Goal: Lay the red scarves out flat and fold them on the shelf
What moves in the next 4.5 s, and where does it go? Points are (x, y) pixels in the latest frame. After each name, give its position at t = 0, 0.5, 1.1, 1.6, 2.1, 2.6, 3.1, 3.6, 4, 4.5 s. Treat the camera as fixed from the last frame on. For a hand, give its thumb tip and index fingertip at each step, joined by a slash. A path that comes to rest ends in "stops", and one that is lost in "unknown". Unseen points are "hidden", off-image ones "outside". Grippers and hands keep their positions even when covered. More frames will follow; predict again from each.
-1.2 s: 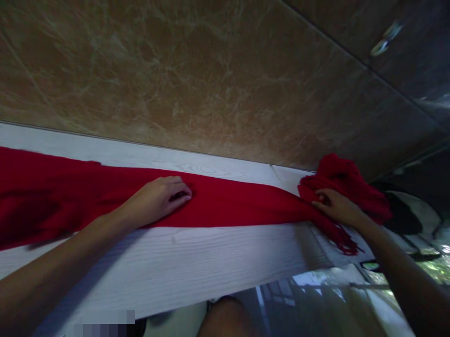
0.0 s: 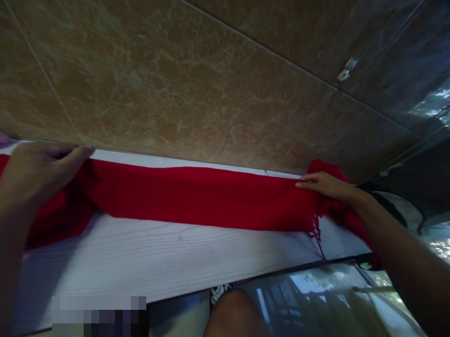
long red fringed scarf: (116, 189) (148, 203) (165, 209) stops
right hand: (291, 184)/(297, 190) (246, 169)/(244, 171) (233, 184)/(232, 184) (230, 179)/(235, 180) (228, 182)/(233, 182) (229, 182)/(234, 182) (231, 184)/(234, 181) stops

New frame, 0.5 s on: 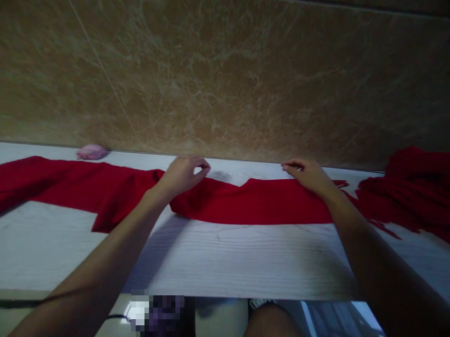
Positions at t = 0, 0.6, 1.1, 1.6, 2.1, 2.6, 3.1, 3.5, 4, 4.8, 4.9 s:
long red fringed scarf: (186, 201) (201, 207) stops
left hand: (199, 168)/(199, 171) (218, 186)/(220, 183) (214, 181)/(219, 175) stops
right hand: (284, 168)/(281, 169) (267, 185)/(266, 184) (265, 179)/(271, 179) (262, 182)/(267, 182) (263, 182)/(268, 182) (265, 184)/(269, 181) (266, 185)/(267, 181) (267, 185)/(268, 181) (268, 185)/(270, 181) (264, 185)/(269, 183) (264, 184)/(269, 183)

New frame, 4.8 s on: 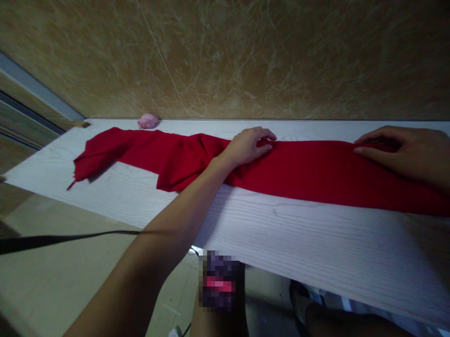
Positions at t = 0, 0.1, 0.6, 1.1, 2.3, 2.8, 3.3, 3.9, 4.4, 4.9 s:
long red fringed scarf: (250, 175) (249, 175) (250, 175) (250, 175) (250, 175) (252, 175) (255, 175) (248, 157) (238, 155) (259, 172)
left hand: (268, 146)/(275, 142) (267, 146)/(275, 142) (269, 146)/(275, 143) (268, 146)/(275, 143) (268, 146)/(274, 142) (269, 145)/(275, 142) (275, 140)/(278, 139) (414, 132)/(415, 123) (353, 166)/(333, 156) (318, 160)/(317, 147)
right hand: (353, 152)/(359, 149) (352, 150)/(359, 149) (357, 151)/(359, 146) (358, 150)/(364, 145) (355, 153)/(370, 151) unknown

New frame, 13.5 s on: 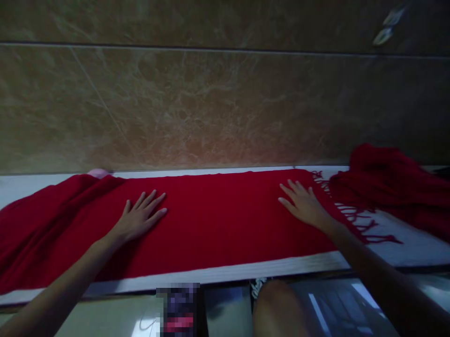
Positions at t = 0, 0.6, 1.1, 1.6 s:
left hand: (162, 209)/(164, 194) (136, 209)/(146, 198) (144, 209)/(145, 195) (167, 247)/(171, 245)

